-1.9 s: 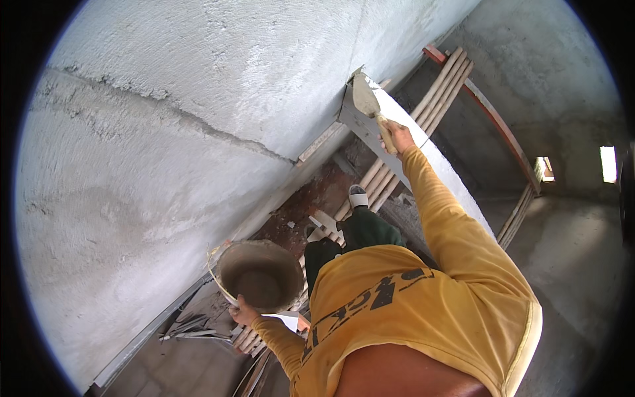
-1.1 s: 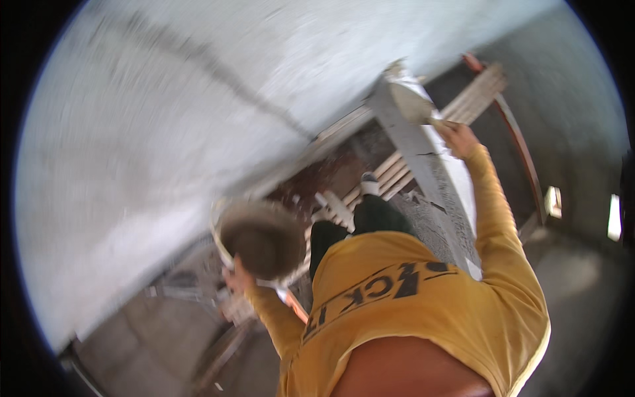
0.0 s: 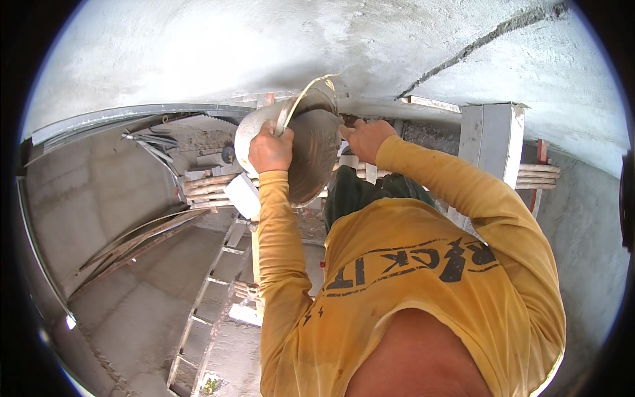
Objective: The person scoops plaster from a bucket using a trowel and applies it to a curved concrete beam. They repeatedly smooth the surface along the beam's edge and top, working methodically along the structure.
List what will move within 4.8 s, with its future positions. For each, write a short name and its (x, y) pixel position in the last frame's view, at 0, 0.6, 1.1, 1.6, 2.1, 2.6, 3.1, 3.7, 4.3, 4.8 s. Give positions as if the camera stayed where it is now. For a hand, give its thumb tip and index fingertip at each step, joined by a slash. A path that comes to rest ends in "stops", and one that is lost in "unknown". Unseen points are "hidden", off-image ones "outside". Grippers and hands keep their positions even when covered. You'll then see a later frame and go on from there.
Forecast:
pointed metal trowel with wooden handle: (323, 124) (342, 118) (349, 130) (310, 171) (362, 71) (374, 61) (359, 91) (320, 118) (339, 128) (469, 177)
plaster-coated bucket with cord handle: (294, 147) (285, 132) (293, 125) (270, 99) (262, 123) (262, 147) (263, 140) (253, 122) (280, 161) (258, 153)
left hand: (288, 128)/(276, 129) (273, 110)/(258, 108) (280, 103)/(271, 111) (232, 129)/(226, 143) (230, 120)/(224, 138) (269, 131)/(244, 147) (249, 120)/(243, 138) (271, 105)/(263, 123) (268, 147)/(262, 158) (225, 137)/(218, 147)
right hand: (359, 144)/(348, 128) (386, 143)/(374, 127) (387, 159)/(377, 138) (371, 170)/(356, 163) (427, 104)/(416, 82) (446, 96)/(432, 74) (422, 106)/(405, 86) (364, 125)/(350, 112) (391, 120)/(380, 110) (446, 228)/(449, 216)

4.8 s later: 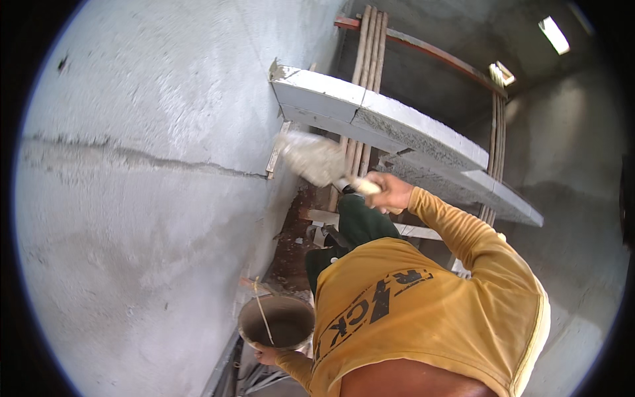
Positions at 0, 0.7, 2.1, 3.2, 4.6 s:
pointed metal trowel with wooden handle: (323, 165) (358, 121) (396, 125) (344, 113) (388, 133)
plaster-coated bucket with cord handle: (276, 323) (256, 320) (278, 302) (268, 295) (272, 284)
left hand: (252, 342)/(260, 349) (226, 339)/(234, 349) (257, 318)/(260, 330) (250, 314)/(253, 324) (251, 301)/(255, 311)
right hand: (368, 202)/(362, 190) (366, 154)/(372, 145) (411, 136)/(416, 139) (344, 123)/(340, 134) (392, 146)/(397, 153)

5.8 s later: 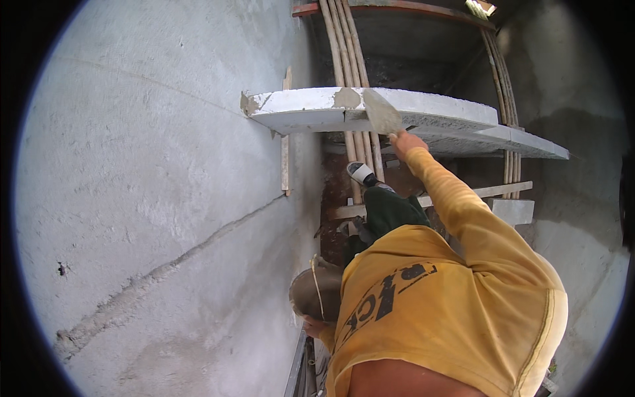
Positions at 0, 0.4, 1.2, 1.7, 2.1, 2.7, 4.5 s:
pointed metal trowel with wooden handle: (385, 118) (333, 122) (377, 115) (375, 91) (373, 102) (338, 111) (298, 324)
plaster-coated bucket with cord handle: (317, 294) (316, 293) (320, 287) (321, 286) (324, 286) (323, 291) (325, 327)
left hand: (304, 314)/(311, 321) (302, 313)/(309, 321) (305, 308)/(310, 315) (306, 309)/(314, 317) (307, 314)/(316, 319) (311, 311)/(309, 322) (303, 338)/(313, 345)
right hand: (391, 134)/(399, 139) (339, 134)/(346, 144) (389, 132)/(399, 131) (394, 81)/(403, 87) (395, 103)/(403, 102) (362, 120)/(369, 111) (305, 297)/(299, 306)

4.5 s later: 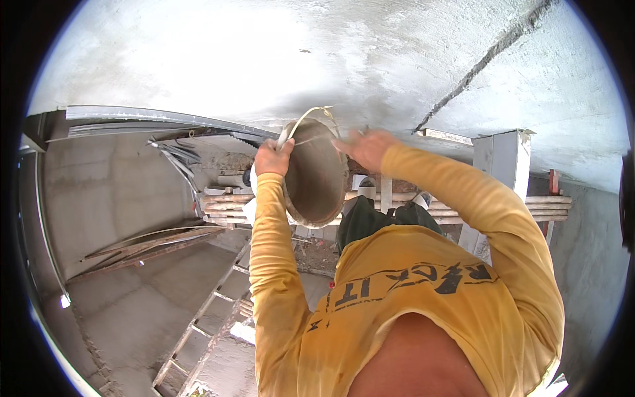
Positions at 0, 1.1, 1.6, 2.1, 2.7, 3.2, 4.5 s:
pointed metal trowel with wooden handle: (319, 138) (306, 100) (318, 81) (293, 109) (327, 124) (334, 92) (318, 163)
plaster-coated bucket with cord handle: (308, 171) (306, 138) (303, 133) (310, 115) (315, 112) (311, 117) (272, 124)
left hand: (291, 141)/(277, 153) (250, 130)/(245, 139) (223, 140)/(222, 146) (236, 116)/(229, 120) (248, 101)/(240, 110) (273, 89)/(263, 104) (202, 131)/(199, 142)
right hand: (363, 154)/(344, 142) (331, 131)/(335, 127) (345, 106)/(345, 99) (352, 144)/(330, 119) (370, 149)/(347, 115) (383, 124)/(376, 104) (378, 194)/(361, 172)

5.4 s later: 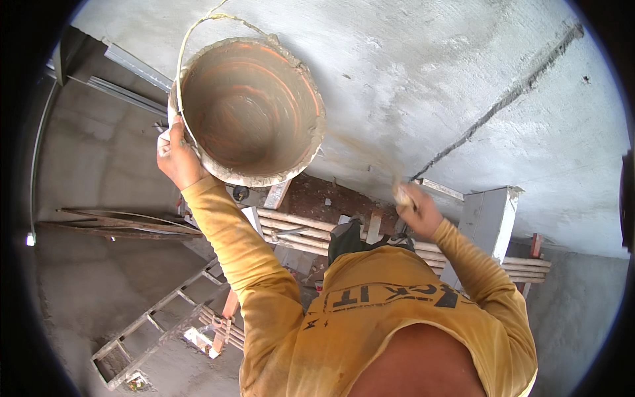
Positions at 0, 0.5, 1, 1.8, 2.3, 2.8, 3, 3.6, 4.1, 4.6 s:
pointed metal trowel with wooden handle: (379, 164) (389, 167) (364, 168) (441, 212) (529, 204) (519, 205) (520, 204) (512, 219) (515, 222) (513, 214)
plaster-coated bucket with cord handle: (247, 111) (253, 125) (297, 153) (311, 166) (306, 194) (315, 207) (322, 206) (327, 207) (328, 212) (332, 212)
left hand: (176, 119)/(179, 125) (198, 114)/(197, 129) (268, 119)/(264, 135) (264, 150)/(263, 164) (261, 184)/(261, 197) (268, 197)/(268, 203) (277, 194)/(277, 200) (285, 194)/(284, 201) (287, 201)/(285, 205) (288, 198)/(289, 209)
right hand: (396, 208)/(395, 187) (419, 195)/(423, 192) (401, 175)/(402, 165) (472, 238)/(465, 234) (535, 239)/(539, 230) (524, 236)/(528, 228) (523, 239)/(528, 231) (517, 240)/(519, 239) (522, 235)/(521, 238) (519, 231)/(519, 232)

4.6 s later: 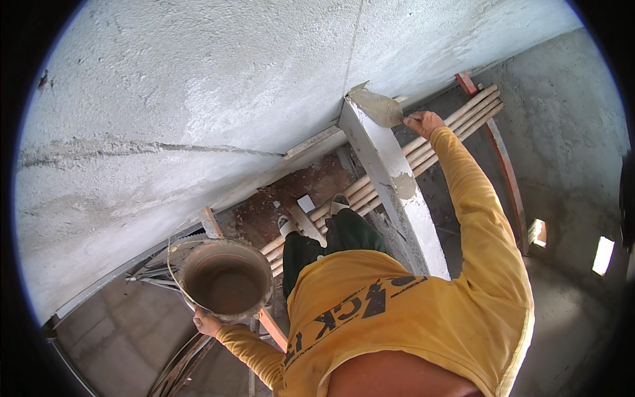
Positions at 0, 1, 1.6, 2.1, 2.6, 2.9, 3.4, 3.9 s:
pointed metal trowel with wooden handle: (384, 110) (379, 119) (381, 103) (388, 116) (378, 120) (383, 126) (381, 121) (370, 119)
plaster-coated bucket with cord handle: (226, 280) (228, 275) (230, 274) (227, 272) (224, 263) (223, 267) stops
left hand: (193, 306)/(202, 309) (195, 298)/(201, 298) (197, 299)/(202, 299) (194, 296)/(201, 298) (191, 284)/(198, 289) (190, 287)/(198, 291) (192, 290)/(197, 298) (189, 287)/(196, 292)
right hand: (405, 122)/(411, 117) (398, 132)/(400, 132) (406, 110)/(412, 105) (407, 130)/(408, 126) (394, 133)/(394, 139) (397, 141)/(399, 146) (392, 138)/(392, 147) (379, 133)/(387, 139)

